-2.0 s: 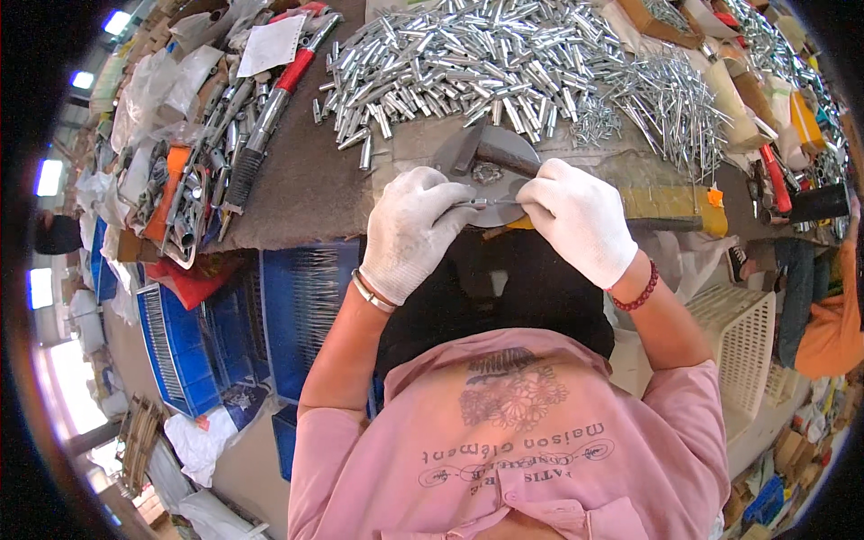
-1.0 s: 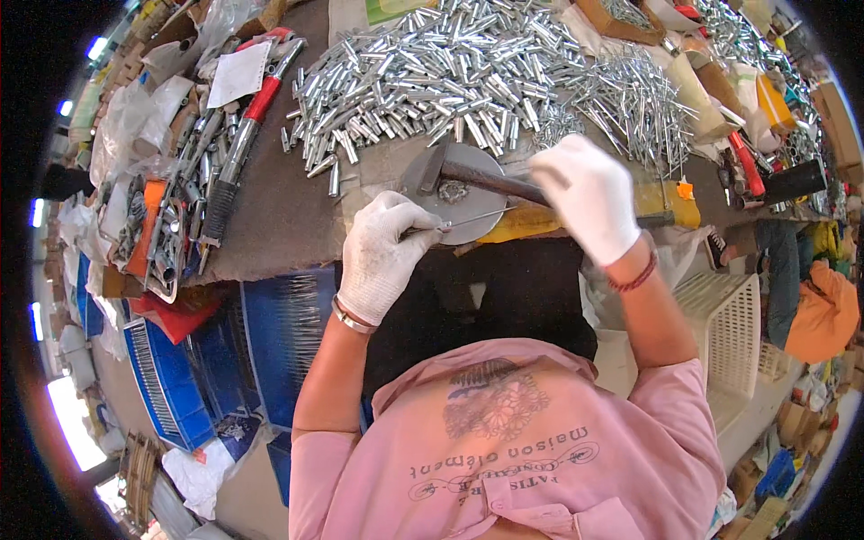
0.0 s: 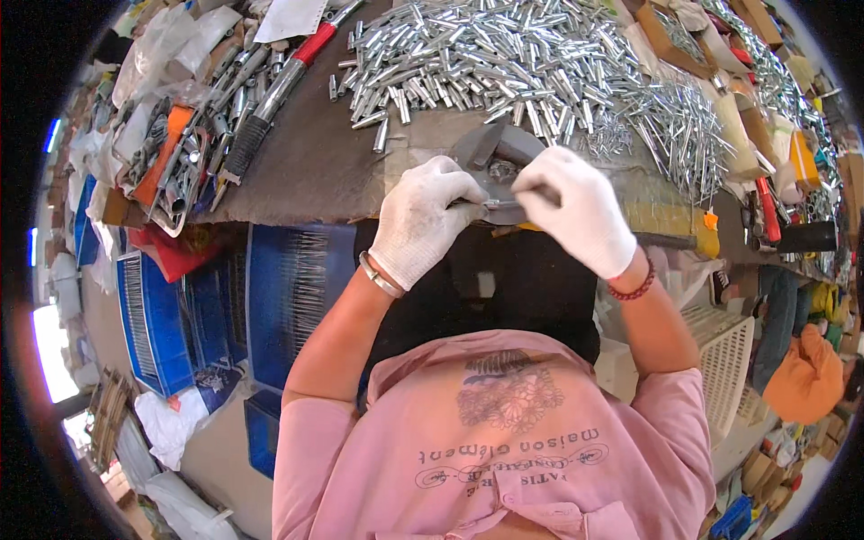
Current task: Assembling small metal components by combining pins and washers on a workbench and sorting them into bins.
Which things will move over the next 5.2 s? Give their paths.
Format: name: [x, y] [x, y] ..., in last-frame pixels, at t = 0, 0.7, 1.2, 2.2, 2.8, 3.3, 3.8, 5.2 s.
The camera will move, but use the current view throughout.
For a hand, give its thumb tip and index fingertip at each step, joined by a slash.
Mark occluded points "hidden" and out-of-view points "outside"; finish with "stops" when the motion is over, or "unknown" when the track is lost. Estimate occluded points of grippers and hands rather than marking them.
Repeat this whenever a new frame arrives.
dark-handled hammer: [520, 155] [520, 155] [540, 187] [541, 173] stops
chrome socket tube: [475, 204] [475, 213] [472, 192] [487, 195] [398, 203] [308, 333] hidden hidden
thin steel rod: [509, 204] [503, 214] [513, 193] [506, 233] [426, 262] hidden hidden hidden
chrome socket tube: [369, 121] [369, 121] [369, 121] [369, 121] [369, 121] [369, 121] [369, 121] [477, 183]
left hand: [475, 214]/[473, 204] [476, 220]/[472, 210] [470, 206]/[464, 191] [468, 214]/[464, 188] [411, 231]/[383, 196] [317, 328]/[305, 328] [268, 318]/[265, 322] [480, 196]/[478, 192]
right hand: [527, 194]/[525, 186] [522, 210]/[523, 194] [567, 221]/[551, 179] [519, 252]/[519, 240] [499, 276]/[488, 229] [502, 265]/[486, 231] [485, 284]/[471, 255] [640, 166]/[641, 166]

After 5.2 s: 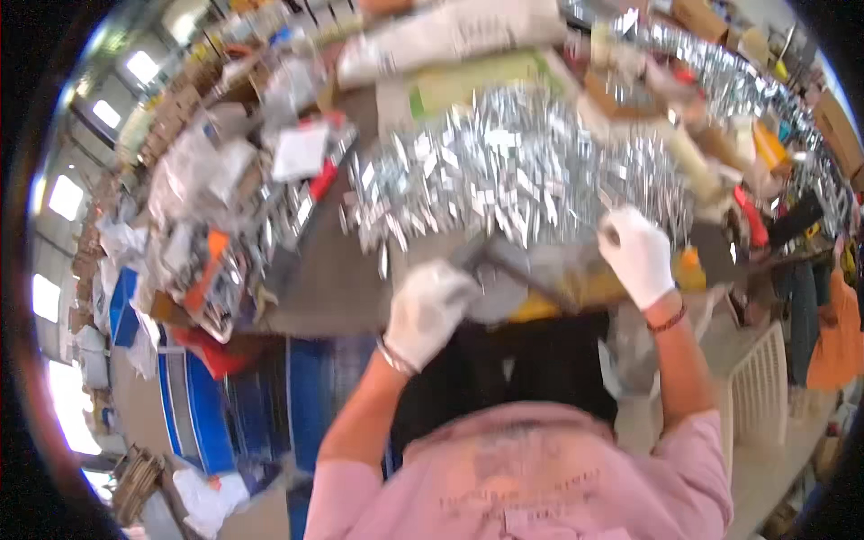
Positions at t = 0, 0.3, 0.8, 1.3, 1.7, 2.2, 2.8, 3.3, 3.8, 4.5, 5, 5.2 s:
thin steel rod: hidden [504, 289] [496, 295] [502, 295] [506, 293] [506, 292] [483, 298] [494, 295] [506, 292] [500, 295] [498, 306] [499, 328]
left hand: [472, 299]/[470, 295] [465, 300]/[461, 293] [462, 305]/[460, 296] [462, 309]/[461, 302] [465, 308]/[465, 301] [464, 308]/[464, 301] [466, 308]/[464, 301] [465, 306]/[466, 299] [469, 306]/[468, 299] [465, 309]/[464, 300] [465, 308]/[465, 299] [459, 312]/[456, 288]
right hand: [606, 236]/[607, 236] [529, 291]/[529, 289] [521, 293]/[521, 293] [534, 271]/[529, 268] [561, 234]/[560, 234] [560, 241]/[560, 235] [491, 295]/[488, 290] [488, 295]/[486, 293] [526, 275]/[518, 260] [541, 315]/[518, 282] [520, 317]/[524, 307] [510, 347]/[509, 338]

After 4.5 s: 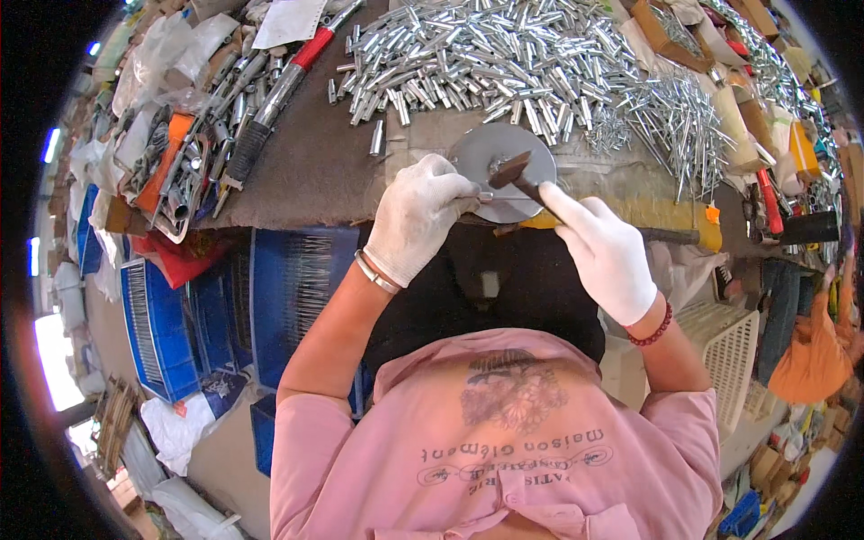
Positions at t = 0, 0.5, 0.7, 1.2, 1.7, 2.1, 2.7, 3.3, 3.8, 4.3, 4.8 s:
dark-handled hammer: [537, 194] [556, 174] stops
chrome socket tube: [477, 197] [477, 201] [484, 197] [428, 196] [310, 350] hidden hidden hidden hidden hidden hidden
thin steel rod: [513, 200] [510, 212] [506, 239] [453, 258] hidden hidden hidden hidden hidden hidden hidden
chrome socket tube: [377, 138] [377, 138] [377, 138] [377, 138] [377, 138] [377, 138] [377, 138] [444, 178] [477, 193] [478, 197] [474, 199]
left hand: [468, 211]/[469, 199] [470, 209]/[471, 198] [463, 213]/[464, 183] [432, 226]/[406, 189] [321, 341]/[311, 343] [304, 341]/[296, 342] [347, 145]/[335, 122] [442, 182]/[445, 167] [473, 202]/[474, 192] [470, 206]/[469, 197] [473, 208]/[471, 199]
right hand: [561, 233]/[544, 188] [533, 230]/[540, 219] [517, 263]/[515, 253] [497, 285]/[484, 246] [503, 270]/[484, 248] [505, 275]/[487, 253] [493, 284]/[491, 274] [672, 181]/[669, 177] [534, 206]/[534, 204] [522, 199]/[521, 202] [588, 154]/[589, 155]

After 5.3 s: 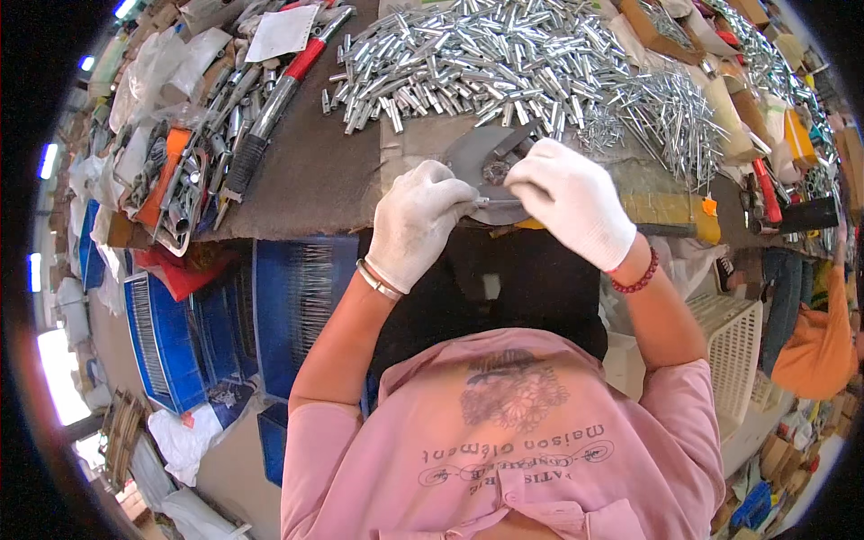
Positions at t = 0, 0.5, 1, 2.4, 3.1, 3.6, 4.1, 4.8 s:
chrome socket tube: [474, 202] [470, 203] [468, 202] [471, 205] [422, 219] [312, 354] hidden hidden
thin steel rod: [505, 202] [490, 204] hidden [503, 215] [456, 270] hidden hidden hidden
left hand: [466, 212]/[467, 202] [467, 211]/[467, 201] [467, 208]/[467, 200] [465, 215]/[465, 200] [432, 243]/[403, 206] [318, 350]/[311, 352] [304, 344]/[300, 345] [393, 118]/[379, 86]
right hand: [525, 183]/[521, 181] [496, 197]/[499, 195] [497, 198]/[496, 196] [526, 231]/[534, 218] [482, 289]/[467, 250] [503, 267]/[484, 232] [502, 273]/[488, 242] [532, 276]/[523, 252]

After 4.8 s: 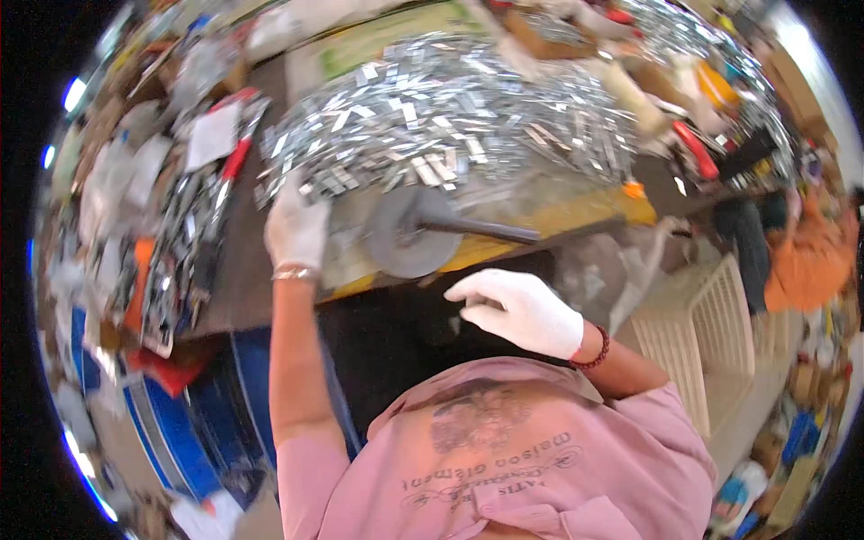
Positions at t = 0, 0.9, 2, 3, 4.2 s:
thin steel rod: hidden hidden [424, 256] [442, 249] hidden
left hand: [325, 195]/[308, 168] [403, 262]/[401, 254] [403, 269]/[401, 261] stops
right hand: [472, 311]/[459, 292] [594, 193]/[590, 184] [439, 251]/[437, 250] [510, 174]/[506, 173] [428, 257]/[424, 251]

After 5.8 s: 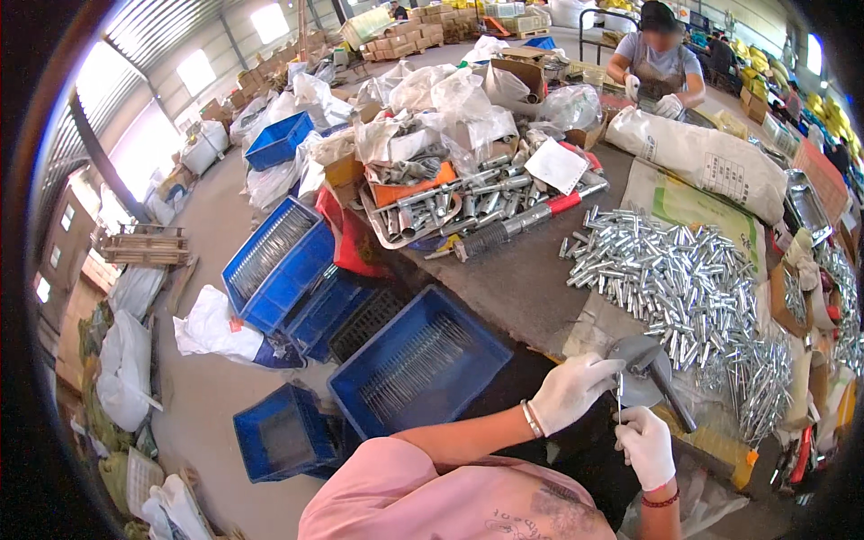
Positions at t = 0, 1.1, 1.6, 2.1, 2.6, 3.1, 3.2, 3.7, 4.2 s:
chrome socket tube: [620, 383] [491, 347] [370, 392] hidden hidden hidden hidden hidden hidden
thin steel rod: [621, 412] [496, 389] hidden hidden hidden hidden hidden hidden hidden
chrome socket tube: hidden hidden hidden hidden hidden [586, 270] [592, 307] [601, 338] [601, 338]
left hand: [611, 387]/[622, 366] [499, 368]/[492, 344] [368, 394]/[364, 393] [369, 365]/[366, 367] [567, 246]/[565, 234] [593, 277]/[588, 262] [595, 300]/[593, 291] [556, 253]/[572, 247] [584, 307]/[595, 300]
right hand: [622, 429]/[619, 423] [585, 430]/[588, 396] [594, 430]/[593, 405] [581, 437]/[582, 415] [586, 442]/[584, 421] [590, 438]/[586, 416] [585, 434]/[580, 413] [593, 438]/[591, 417] [597, 436]/[592, 415]

